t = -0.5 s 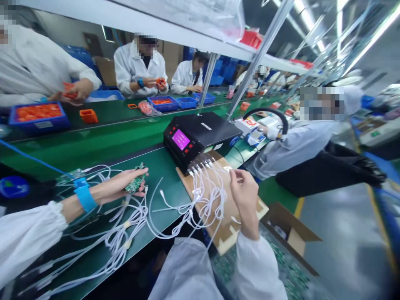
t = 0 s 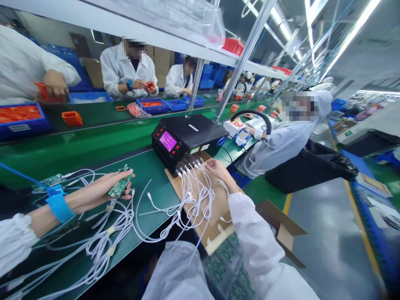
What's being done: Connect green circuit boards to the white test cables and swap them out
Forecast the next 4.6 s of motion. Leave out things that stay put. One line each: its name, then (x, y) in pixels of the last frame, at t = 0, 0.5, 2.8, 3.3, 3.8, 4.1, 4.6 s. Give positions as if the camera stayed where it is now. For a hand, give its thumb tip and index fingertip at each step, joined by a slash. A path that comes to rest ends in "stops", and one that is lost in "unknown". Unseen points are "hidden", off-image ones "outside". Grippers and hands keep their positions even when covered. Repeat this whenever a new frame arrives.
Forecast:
stack of green circuit boards: (120, 185) hidden (121, 168) (120, 169) (120, 167) stops
right hand: (206, 166)/(207, 164) (202, 169)/(202, 170) (124, 193)/(125, 197) (123, 192)/(124, 197) (126, 190)/(127, 195) (129, 188)/(130, 192) (132, 186)/(133, 190)

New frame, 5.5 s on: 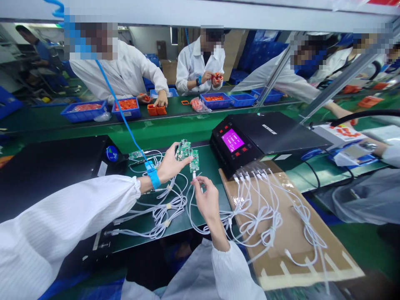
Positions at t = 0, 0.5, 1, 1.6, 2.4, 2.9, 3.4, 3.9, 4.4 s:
stack of green circuit boards: (184, 151) (181, 151) (181, 153) (182, 156) (184, 158) (184, 159) (185, 160) (185, 158) (185, 162)
green circuit board: (194, 161) (187, 157) (186, 160) (195, 161) (194, 156) (195, 158) stops
left hand: (193, 156)/(186, 148) (191, 155)/(185, 149) (189, 160)/(185, 151) (190, 162)/(187, 153) (193, 163)/(192, 154) (194, 163)/(192, 157) (195, 165)/(193, 159) (193, 161)/(191, 145) (200, 157)/(194, 152)
right hand: (195, 179)/(193, 180) (195, 177)/(193, 179) (197, 175)/(198, 176) (200, 162)/(198, 160) (201, 161)/(198, 162) (200, 162)/(198, 162) (199, 162)/(197, 163) (203, 161)/(201, 162) (202, 161)/(200, 162)

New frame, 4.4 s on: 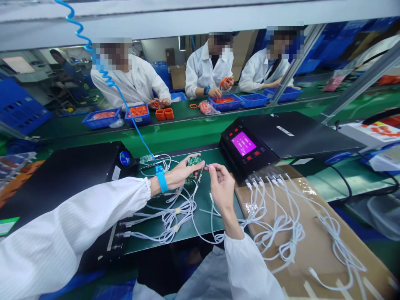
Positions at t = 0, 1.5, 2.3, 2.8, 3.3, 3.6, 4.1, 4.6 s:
stack of green circuit boards: (194, 167) (194, 172) (147, 180) (193, 229) (219, 198) (216, 177) (215, 169) (215, 171)
green circuit board: (201, 173) (204, 176) (210, 173) (213, 176) stops
white test cable: (212, 223) (212, 223) hidden hidden (229, 228) (232, 212) (234, 208) (233, 207)
left hand: (209, 161)/(203, 156) (213, 162)/(206, 170) (155, 158)/(157, 163) (193, 205)/(192, 215) (223, 186)/(230, 189) (222, 170)/(221, 171) (229, 168)/(223, 166) (229, 170)/(223, 168)
right hand: (211, 166)/(209, 167) (198, 192)/(203, 184) (204, 184)/(213, 177) (218, 208)/(219, 203) (225, 201)/(224, 196) (230, 195)/(232, 194) (229, 197)/(227, 189) (229, 197)/(227, 191)

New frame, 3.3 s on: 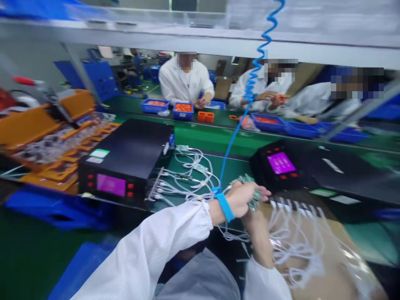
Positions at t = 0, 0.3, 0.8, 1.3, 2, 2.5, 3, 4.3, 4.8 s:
stack of green circuit boards: (251, 194) (249, 180) (249, 174) (249, 175) (249, 176) (250, 179) (257, 177) (265, 193) (269, 199)
white test cable: (245, 229) (254, 216) (260, 210) (260, 209) (260, 207) (261, 210) (261, 211) (265, 224) (269, 228)
left hand: (257, 187)/(267, 189) (256, 177)/(257, 176) (264, 177)/(258, 174) (264, 178)/(258, 175) (262, 180)/(258, 177) (262, 182)/(260, 181) (269, 181)/(264, 180) (268, 197)/(275, 190) (272, 202)/(284, 195)
right hand: (245, 208)/(245, 204) (254, 203)/(255, 204) (255, 201)/(254, 196) (256, 201)/(254, 197) (256, 202)/(252, 198) (258, 203)/(252, 201) (256, 200)/(252, 199) (288, 206)/(280, 198) (285, 205)/(284, 203)

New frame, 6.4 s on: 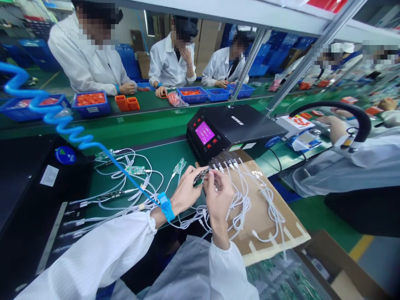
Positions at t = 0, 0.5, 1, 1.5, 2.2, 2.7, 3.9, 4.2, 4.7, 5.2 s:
stack of green circuit boards: (199, 178) (202, 180) (196, 175) (195, 174) (185, 169) (188, 182) (199, 186) stops
green circuit board: hidden hidden hidden (203, 171) (197, 176) (200, 171) stops
white test cable: (200, 213) (201, 215) (194, 209) (188, 212) (187, 212) (192, 207) hidden hidden hidden hidden
white test cable: hidden hidden hidden hidden hidden (204, 219) (224, 244) (221, 245) (209, 234) (211, 237)
left hand: (201, 182)/(210, 168) (204, 185)/(214, 171) (200, 178)/(205, 167) (197, 180)/(206, 166) (195, 167)/(194, 163) (193, 170)/(196, 171) (204, 179)/(211, 179) (205, 179)/(210, 180) (205, 181)/(208, 180) (203, 181)/(206, 177)
right hand: (210, 173)/(208, 171) (214, 175)/(212, 172) (204, 190)/(204, 188) (190, 195)/(186, 200) (189, 189)/(187, 195) (204, 221)/(206, 227) (235, 259)/(229, 262) (228, 263)/(218, 256) (202, 250)/(210, 251) (212, 257)/(214, 257)

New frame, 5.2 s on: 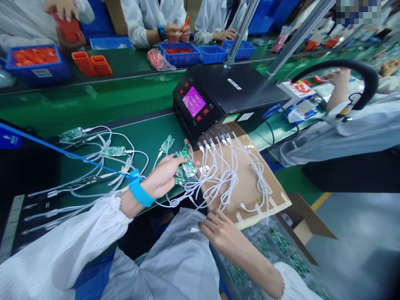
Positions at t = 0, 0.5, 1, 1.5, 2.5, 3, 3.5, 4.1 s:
stack of green circuit boards: (185, 167) (185, 167) (187, 168) (185, 168) (194, 181) (193, 181) (193, 180) (202, 182)
white test cable: (201, 212) (205, 210) (196, 209) (195, 200) (208, 208) (207, 205) (205, 204) (216, 209)
left hand: (191, 159)/(194, 155) (191, 159)/(197, 157) (193, 159)/(199, 157) (191, 160)/(197, 157) (205, 172)/(204, 169) (204, 173)/(200, 168) (203, 171)/(201, 168) (197, 165)/(215, 169)
right hand: (201, 229)/(203, 229) (204, 270)/(207, 235) (187, 235)/(184, 222) (198, 213)/(193, 212) (205, 204)/(203, 203) (204, 201)/(201, 202) (201, 203)/(200, 200) (231, 190)/(232, 188)

